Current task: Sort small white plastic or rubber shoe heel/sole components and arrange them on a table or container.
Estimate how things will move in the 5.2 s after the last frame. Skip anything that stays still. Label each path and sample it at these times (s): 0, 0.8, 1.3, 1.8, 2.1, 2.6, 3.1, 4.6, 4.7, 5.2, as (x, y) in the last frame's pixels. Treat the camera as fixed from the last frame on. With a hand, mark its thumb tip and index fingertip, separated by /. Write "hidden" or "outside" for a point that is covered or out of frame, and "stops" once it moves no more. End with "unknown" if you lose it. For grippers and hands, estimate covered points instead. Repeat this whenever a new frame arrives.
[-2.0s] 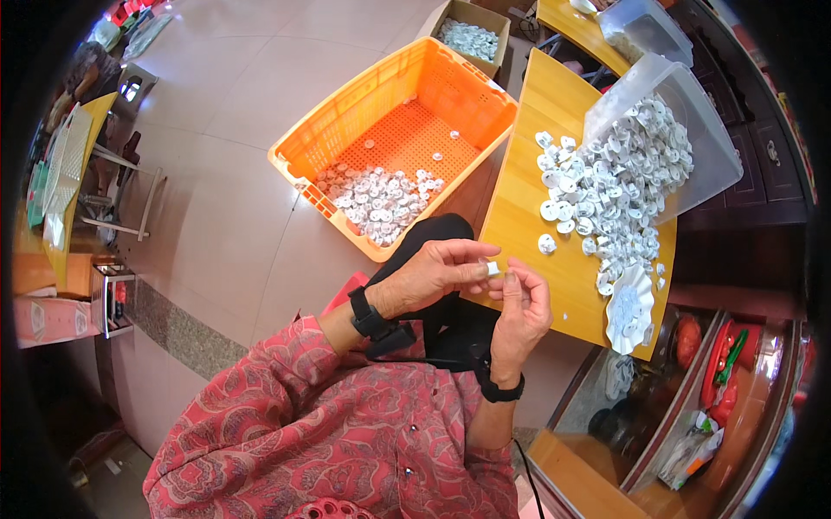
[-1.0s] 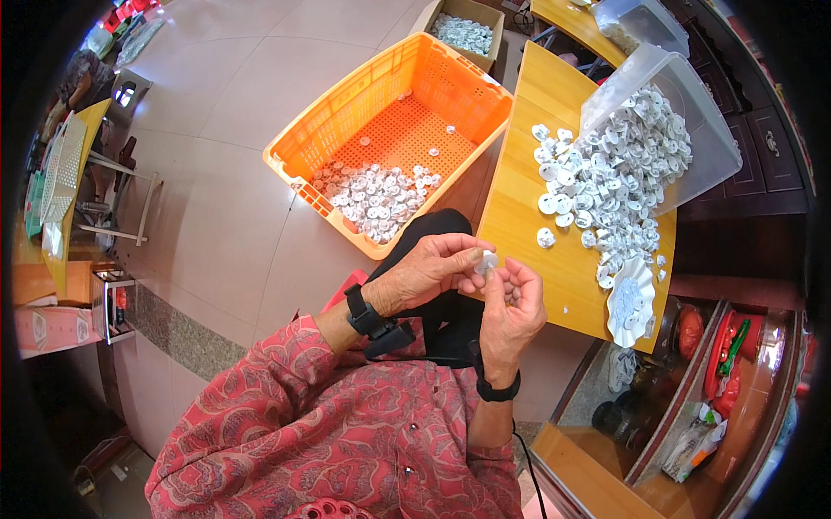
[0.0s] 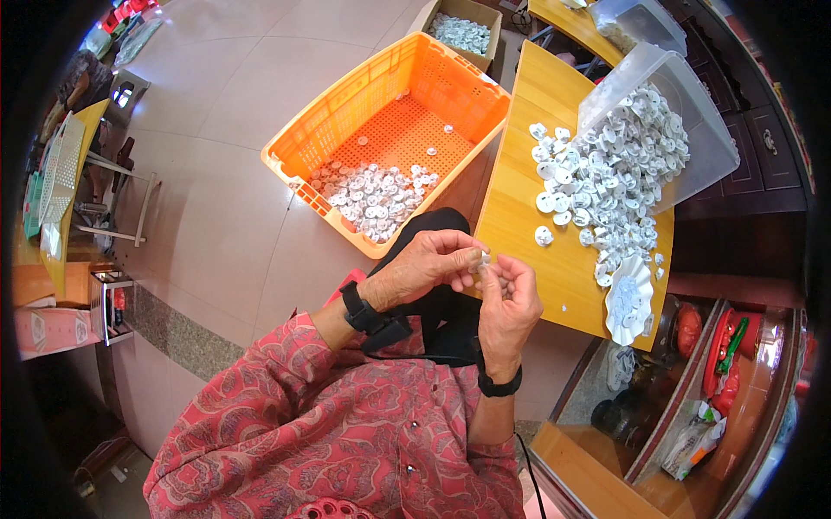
small white plastic disc: (484, 259) (485, 260) (479, 260) (406, 193) hidden hidden hidden hidden hidden hidden
pile of white plastic discs: (596, 196) (596, 196) (596, 196) (596, 196) (596, 196) (596, 196) (595, 199) (602, 227) (603, 228) (597, 226)
left hand: (472, 252)/(483, 253) (474, 252)/(484, 256) (471, 246)/(483, 253) (399, 184)/(404, 187) (370, 173)/(369, 176) (523, 150)/(511, 141) (555, 141)/(551, 121) (552, 218)/(549, 180) (550, 212)/(546, 176) (545, 168)/(535, 136)
right hand: (487, 269)/(498, 262) (485, 265)/(498, 264) (486, 262)/(498, 260) (495, 277)/(504, 278) (517, 285)/(526, 285) (515, 267)/(540, 258) (509, 267)/(536, 255) (529, 265)/(557, 258) (564, 283)/(576, 278) (610, 330)/(594, 328)

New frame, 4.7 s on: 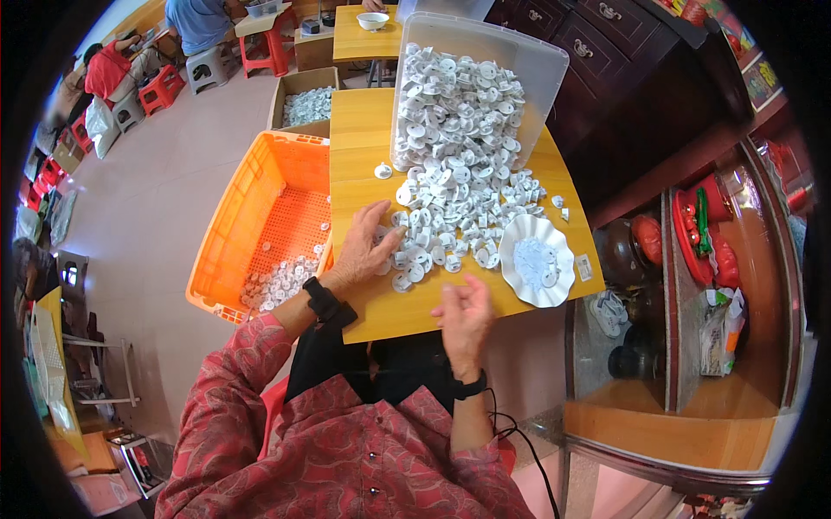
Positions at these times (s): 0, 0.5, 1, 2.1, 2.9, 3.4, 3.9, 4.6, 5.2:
white fluted dish: (536, 261) (534, 261) (552, 264) (533, 236) stops
pile of white plastic discs: (458, 215) (450, 218) (450, 218) (450, 218) (447, 226) (443, 226) (453, 235) (439, 233) (422, 241)
left hand: (400, 234)/(386, 204) (383, 197)/(365, 174) (382, 203)/(373, 185) (387, 206)/(381, 195) (389, 207)/(381, 194) (385, 207)/(379, 196) (389, 208)/(382, 198) (405, 216)/(398, 185) (406, 220)/(400, 184)
right hand: (447, 287)/(462, 275) (536, 298)/(523, 304) (561, 303)/(551, 303) (559, 212)/(565, 195) (511, 217)/(517, 207) (515, 199)/(520, 194) (529, 190)/(528, 174) (492, 206)/(490, 197) (455, 199)/(451, 178)

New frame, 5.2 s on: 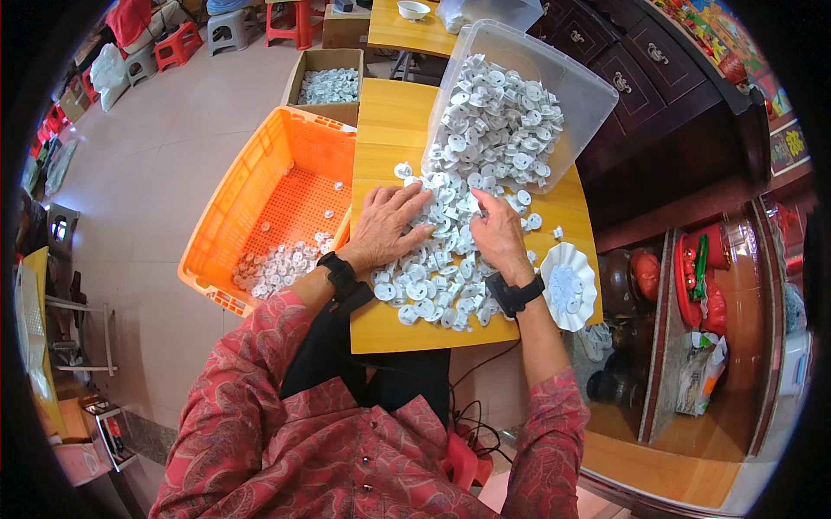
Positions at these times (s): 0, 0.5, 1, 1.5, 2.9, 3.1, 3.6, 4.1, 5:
pile of white plastic discs: (444, 257) (459, 253) (455, 253) (456, 254) (459, 256) (456, 250) (452, 252) (461, 253) (442, 260)
right hand: (481, 217)/(479, 194) (542, 230)/(550, 209) (510, 222)/(507, 202) (505, 242)/(509, 215) (542, 276)/(545, 251) (537, 255)/(535, 243) (512, 224)/(509, 204) (529, 228)/(536, 204) (473, 220)/(464, 199)

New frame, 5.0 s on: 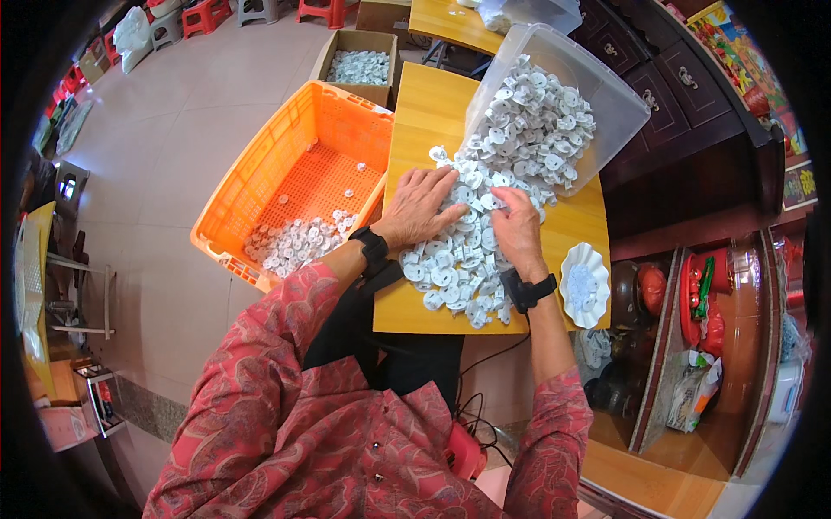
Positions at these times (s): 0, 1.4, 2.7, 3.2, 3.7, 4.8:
left hand: (460, 209)/(453, 171) (418, 224)/(409, 193) outside unknown
right hand: (501, 212)/(495, 190) (516, 290)/(529, 282) (492, 306)/(499, 298) (495, 303)/(503, 295) (548, 317)/(550, 313) (573, 277)/(578, 273)

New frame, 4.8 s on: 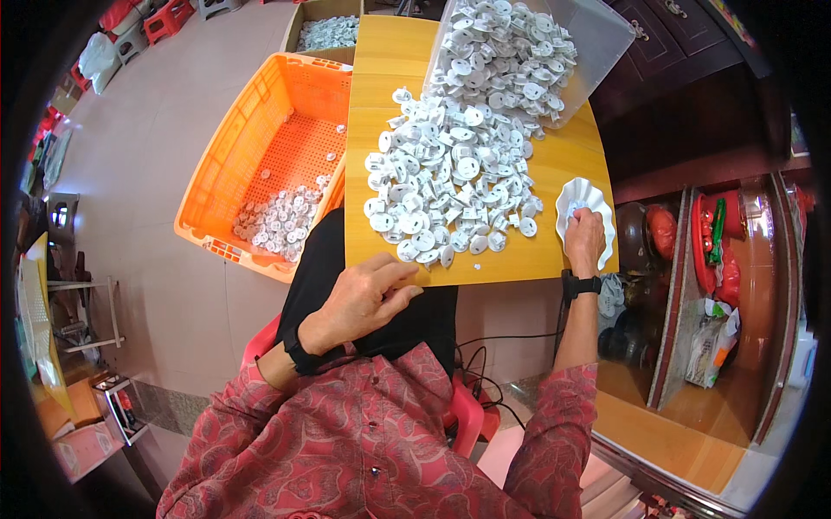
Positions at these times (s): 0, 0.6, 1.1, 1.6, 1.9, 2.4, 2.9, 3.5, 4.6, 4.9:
handful of tiny pale blue pegs: hidden hidden hidden (417, 255) (397, 259) (410, 256) (411, 257) (437, 258) (434, 264) (440, 266)
left hand: (413, 292)/(411, 271) (425, 251)/(423, 225) (412, 287)/(413, 281) (401, 292)/(386, 256) (398, 286)/(383, 251) (398, 286)/(385, 255) (396, 285)/(386, 258) (435, 294)/(437, 263) (414, 285)/(416, 263) (425, 283)/(428, 260)
right hand: (571, 218)/(576, 214) (582, 218)/(584, 216) (597, 222)/(598, 220) (430, 251)/(430, 246) (413, 255)/(410, 247) (441, 256)/(437, 246) (447, 264)/(445, 255) (461, 266)/(457, 255) (465, 275)/(456, 256) (467, 274)/(459, 254)

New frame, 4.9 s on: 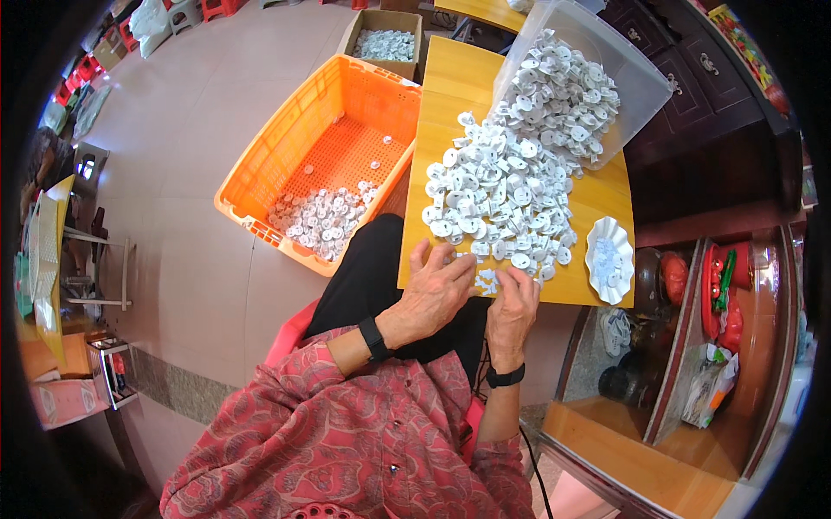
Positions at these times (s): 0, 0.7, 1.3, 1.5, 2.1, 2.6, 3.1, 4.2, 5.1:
handful of tiny pale blue pegs: (484, 278) (475, 272) (480, 270) (483, 269) (475, 269) (475, 273) (460, 268) (491, 277) (501, 276)
left hand: (467, 292)/(474, 270) (449, 299)/(455, 278) (458, 303)/(460, 279) (460, 304)/(463, 281) (450, 293)/(451, 273) (443, 292)/(444, 272) (440, 286)/(438, 260) (453, 271)/(459, 257) (480, 287)/(485, 278)
right hand: (504, 290)/(501, 270) (507, 287)/(507, 274) (505, 294)/(506, 275) (506, 295)/(508, 276) (500, 291)/(500, 270) (502, 299)/(498, 280) (480, 291)/(474, 265) (502, 307)/(504, 294) (501, 295)/(505, 280)

